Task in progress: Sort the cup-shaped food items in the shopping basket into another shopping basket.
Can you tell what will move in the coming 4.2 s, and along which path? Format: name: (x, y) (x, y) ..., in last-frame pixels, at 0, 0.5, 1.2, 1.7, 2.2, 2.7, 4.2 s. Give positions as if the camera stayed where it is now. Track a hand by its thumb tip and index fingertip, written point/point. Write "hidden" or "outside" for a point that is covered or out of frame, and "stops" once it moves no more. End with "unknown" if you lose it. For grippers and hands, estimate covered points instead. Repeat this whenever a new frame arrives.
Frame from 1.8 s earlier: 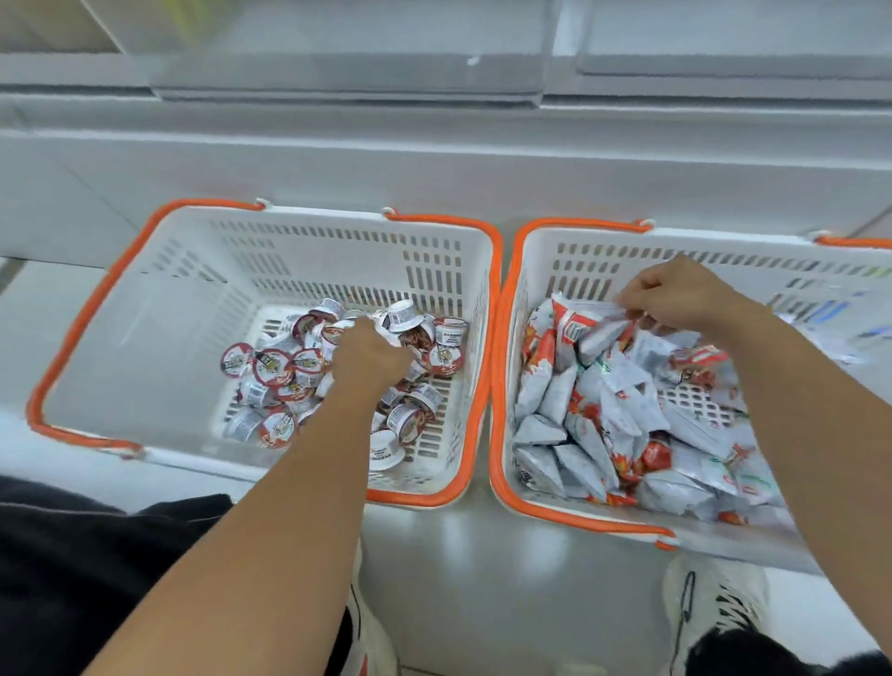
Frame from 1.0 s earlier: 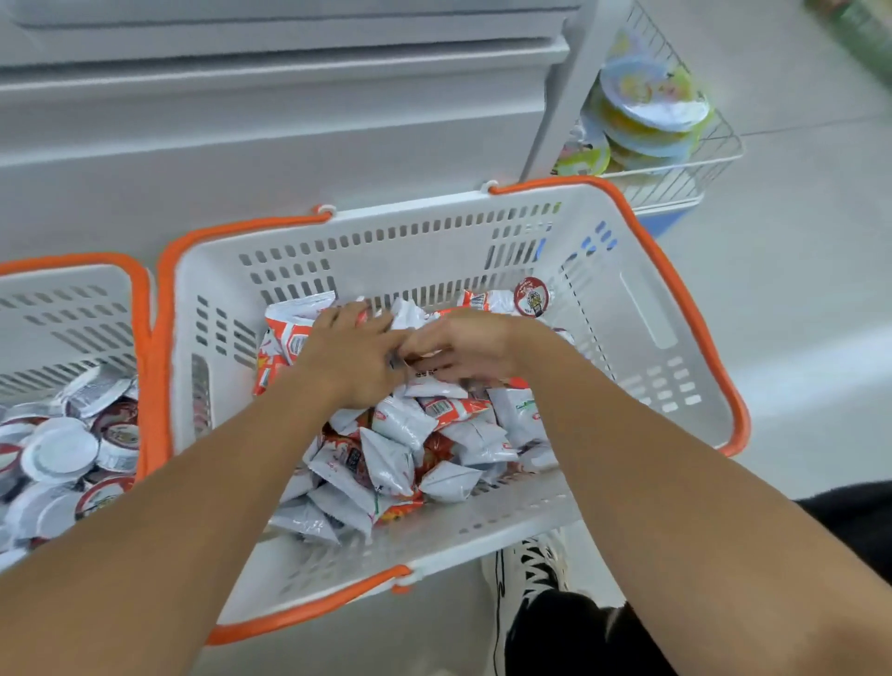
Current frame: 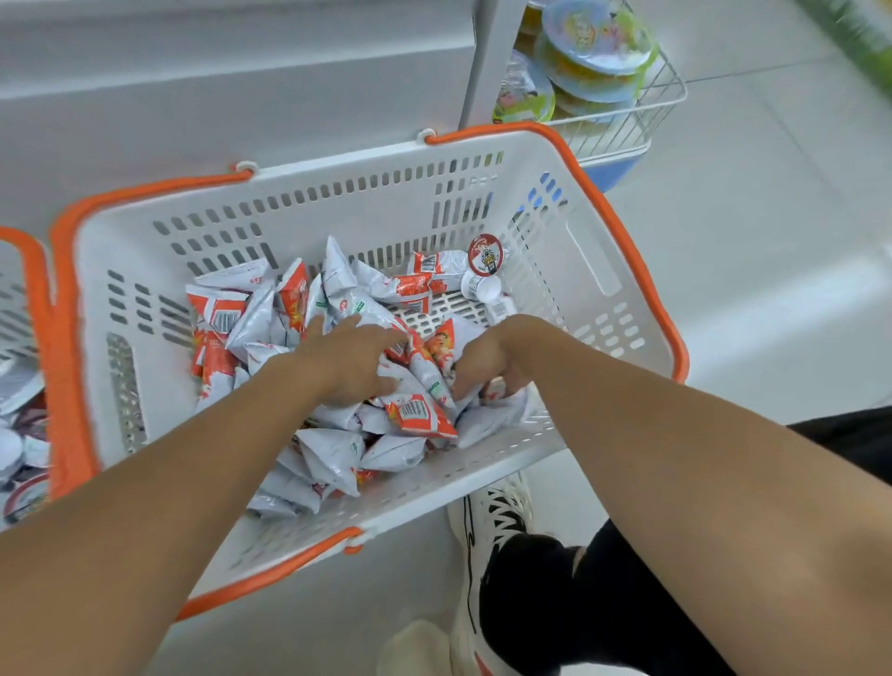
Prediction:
small white cup with red lid: hidden hidden hidden (468, 349) (369, 262) (328, 264) (361, 254)
small white cup with red lid: (500, 309) (500, 309) (500, 309) (467, 295) (427, 278) (380, 299) (355, 322)
small white cup with red lid: (482, 287) (482, 287) (482, 287) (482, 287) (435, 266) (374, 239) (405, 271)
left hand: (396, 378)/(404, 331) (442, 445)/(434, 391) (414, 391)/(425, 311) (421, 387)/(422, 383) (393, 222)/(375, 236) (345, 239)/(393, 251) (390, 242)/(364, 259)
right hand: (458, 400)/(465, 397) (465, 407)/(460, 378) (509, 331)/(509, 308) (471, 367)/(475, 325) (421, 261)/(398, 252) (392, 241)/(360, 213) (473, 291)/(487, 270)

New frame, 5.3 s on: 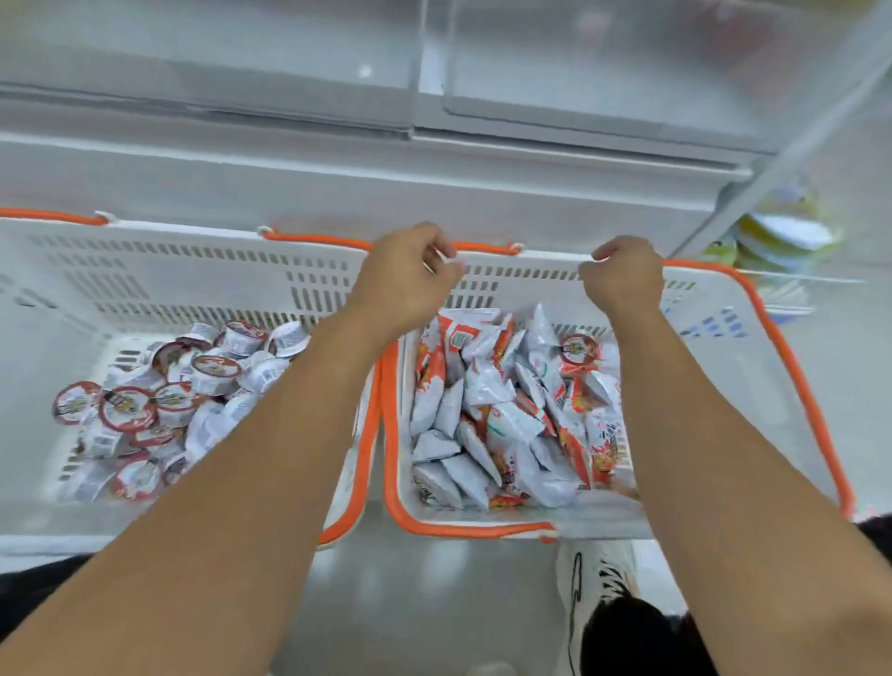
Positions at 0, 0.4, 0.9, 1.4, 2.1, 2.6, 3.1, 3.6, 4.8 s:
small white cup with red lid: (578, 350) (583, 361) (424, 239) hidden hidden hidden hidden hidden hidden
left hand: (459, 267)/(453, 261) (525, 389)/(524, 365) (418, 233)/(417, 217) (410, 254)/(407, 233) (540, 429)/(512, 398) (571, 436)/(558, 393) (604, 445)/(539, 391) (547, 461)/(531, 397) (527, 419)/(525, 389)
right hand: (591, 267)/(596, 261) (575, 362)/(582, 351) (506, 247)/(501, 244) (568, 316)/(584, 305) (649, 413)/(650, 404) (580, 436)/(560, 405) (657, 502)/(674, 507) (648, 400)/(634, 400) (660, 468)/(629, 456)

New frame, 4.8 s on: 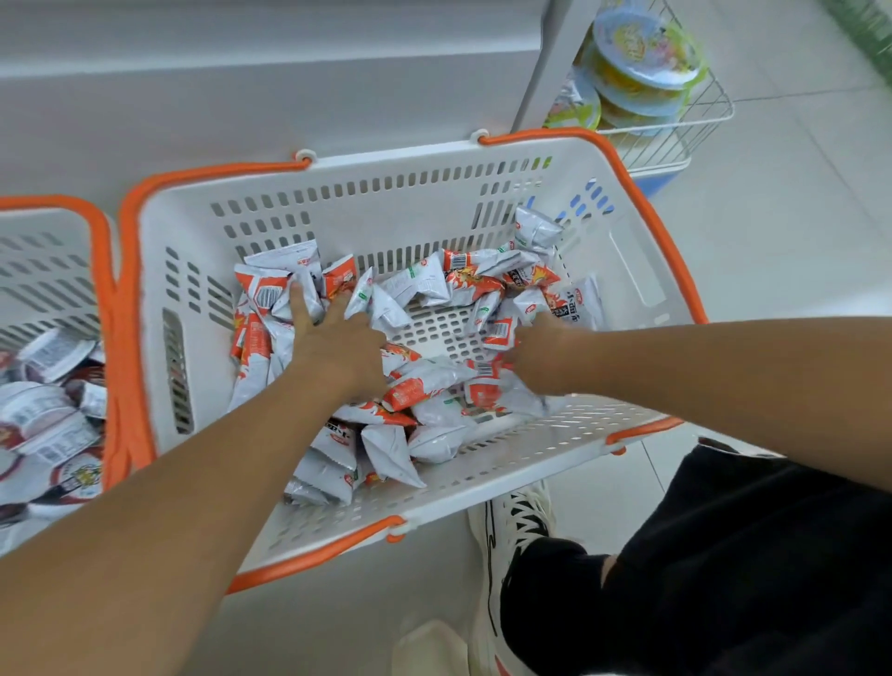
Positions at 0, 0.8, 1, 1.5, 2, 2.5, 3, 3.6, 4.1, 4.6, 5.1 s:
left hand: (386, 369)/(383, 333) (379, 447)/(374, 352) (380, 446)/(371, 350) (381, 443)/(374, 349) (376, 440)/(373, 345) (382, 401)/(342, 291) (348, 428)/(328, 333) (334, 440)/(335, 333) (309, 444)/(316, 326) (281, 413)/(304, 319) (296, 414)/(301, 329)
right hand: (544, 378)/(515, 372) (459, 346)/(463, 330) (417, 325)/(393, 287) (402, 314)/(413, 303) (371, 346)/(362, 320) (351, 261)/(346, 241) (459, 285)/(470, 249) (469, 341)/(445, 320) (368, 430)/(353, 379) (369, 453)/(326, 388) (320, 340)/(269, 247)

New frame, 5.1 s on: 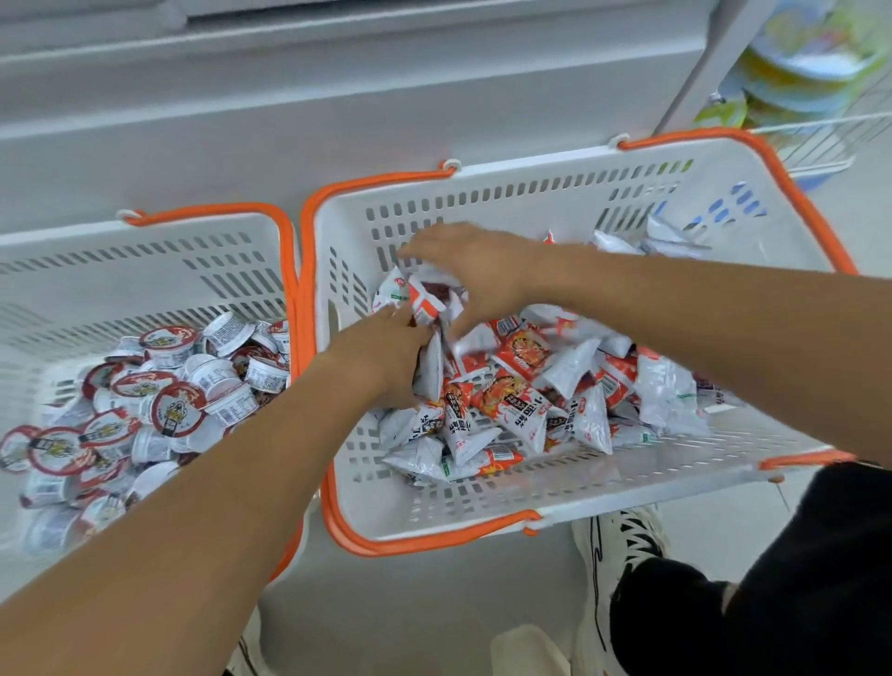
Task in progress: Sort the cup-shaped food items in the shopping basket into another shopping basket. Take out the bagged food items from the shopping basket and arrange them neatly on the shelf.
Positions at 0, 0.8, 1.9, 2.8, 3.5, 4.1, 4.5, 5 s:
white basket with orange handles: (146, 383) (146, 383) (146, 383) outside outside stops
white basket with orange handles: (571, 342) (571, 342) (571, 342) (571, 342) (552, 342) (491, 354) (460, 350) (460, 350)
left hand: (423, 405)/(429, 326) (421, 390)/(415, 349) (377, 404)/(364, 412) (304, 393)/(259, 425) (328, 364)/(292, 376) (221, 414)/(230, 389) outside outside
right hand: (450, 338)/(409, 250) (471, 417)/(438, 355) (441, 450)/(409, 413) (269, 262)/(256, 258) (453, 260)/(496, 221) (740, 285)/(735, 302) outside outside

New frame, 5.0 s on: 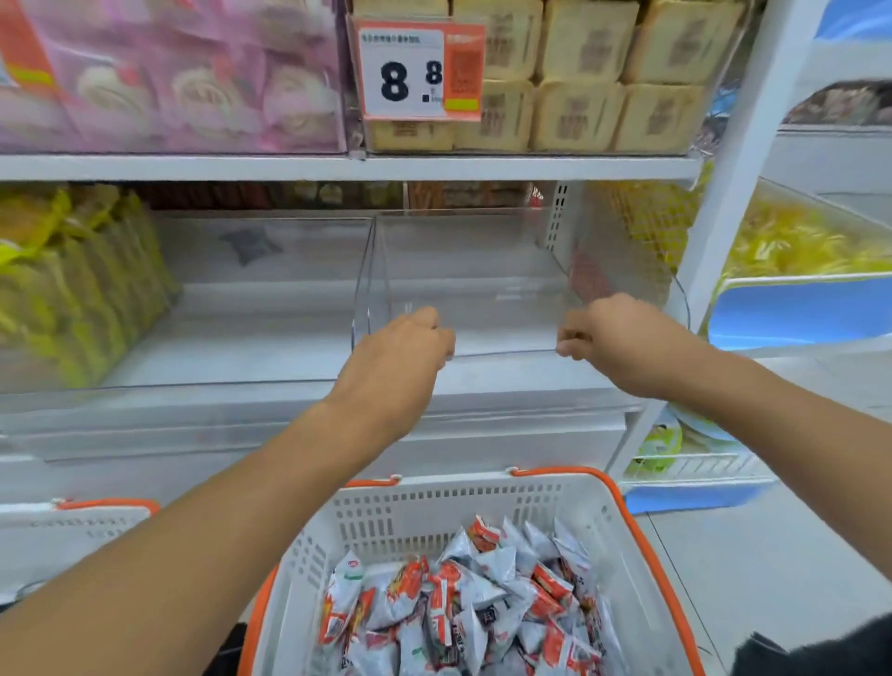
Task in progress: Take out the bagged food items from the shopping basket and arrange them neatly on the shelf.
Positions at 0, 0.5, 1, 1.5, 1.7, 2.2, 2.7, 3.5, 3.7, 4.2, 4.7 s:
clear plastic shelf bin: (516, 300) (533, 326) (525, 312) stops
white and orange snack packet: hidden hidden hidden hidden (491, 628) (492, 628) (552, 476) (581, 432) (585, 378) (564, 427) (557, 345)
white and orange snack packet: hidden hidden hidden hidden (388, 664) (429, 577) (450, 375) (493, 460) (512, 451) (518, 425) (498, 334)
left hand: (420, 354)/(441, 348) (459, 365)/(463, 372) (466, 469)/(465, 459) outside/(389, 646) (389, 656)/(384, 647) (431, 596)/(429, 574) (445, 375)/(435, 348) (525, 350)/(562, 423) (509, 399)/(543, 434) (593, 451)/(583, 454) (547, 403)/(498, 337)
right hand: (562, 344)/(574, 357) (588, 358)/(599, 369) (509, 518)/(519, 509) (451, 622)/(489, 599) (473, 602)/(507, 631) (517, 608)/(501, 584) (560, 399)/(545, 410) (545, 363)/(538, 363) (566, 325)/(562, 331) (524, 362)/(549, 338) (513, 380)/(499, 352)

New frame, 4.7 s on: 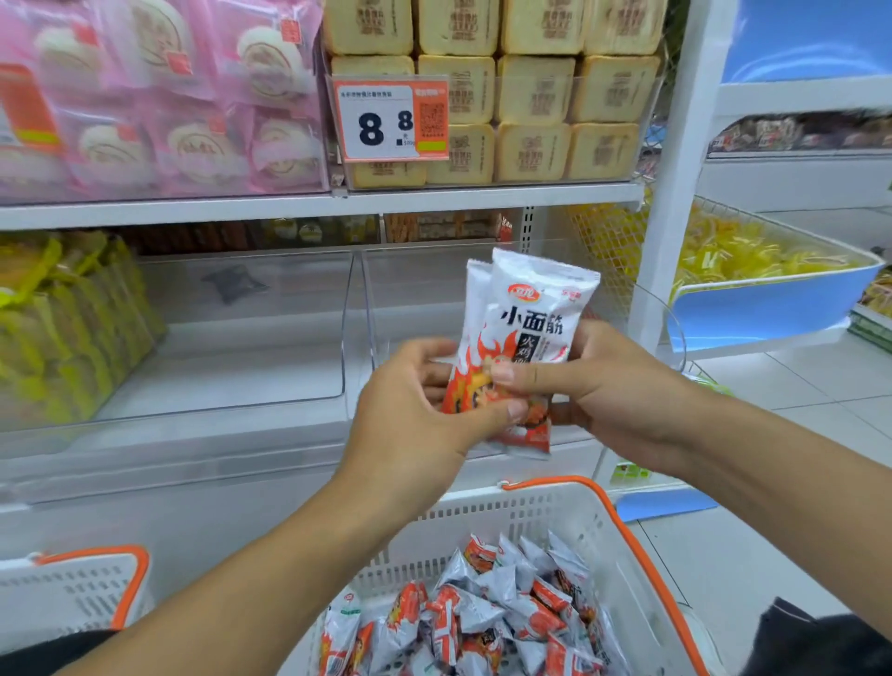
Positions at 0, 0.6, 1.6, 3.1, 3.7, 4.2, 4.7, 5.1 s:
white and orange snack packet: (530, 348) (401, 308) stops
white and orange snack packet: (477, 342) (375, 288) stops
bunch of white and orange snack packets: hidden hidden (451, 586) (490, 431) (514, 419) (542, 370) (424, 320) (409, 330)
left hand: (526, 402)/(478, 348) (405, 373)/(403, 361) (447, 569)/(433, 549) (531, 396)/(512, 372) (555, 472)/(514, 411) (583, 443)/(540, 369) (383, 343)/(383, 299) (378, 336)/(381, 314)
right hand: (494, 383)/(480, 360) (381, 327)/(389, 309) (482, 632)/(474, 600) (508, 401)/(491, 424) (532, 398)/(513, 393) (547, 402)/(531, 344) (418, 331)/(426, 307) (391, 324)/(431, 286)

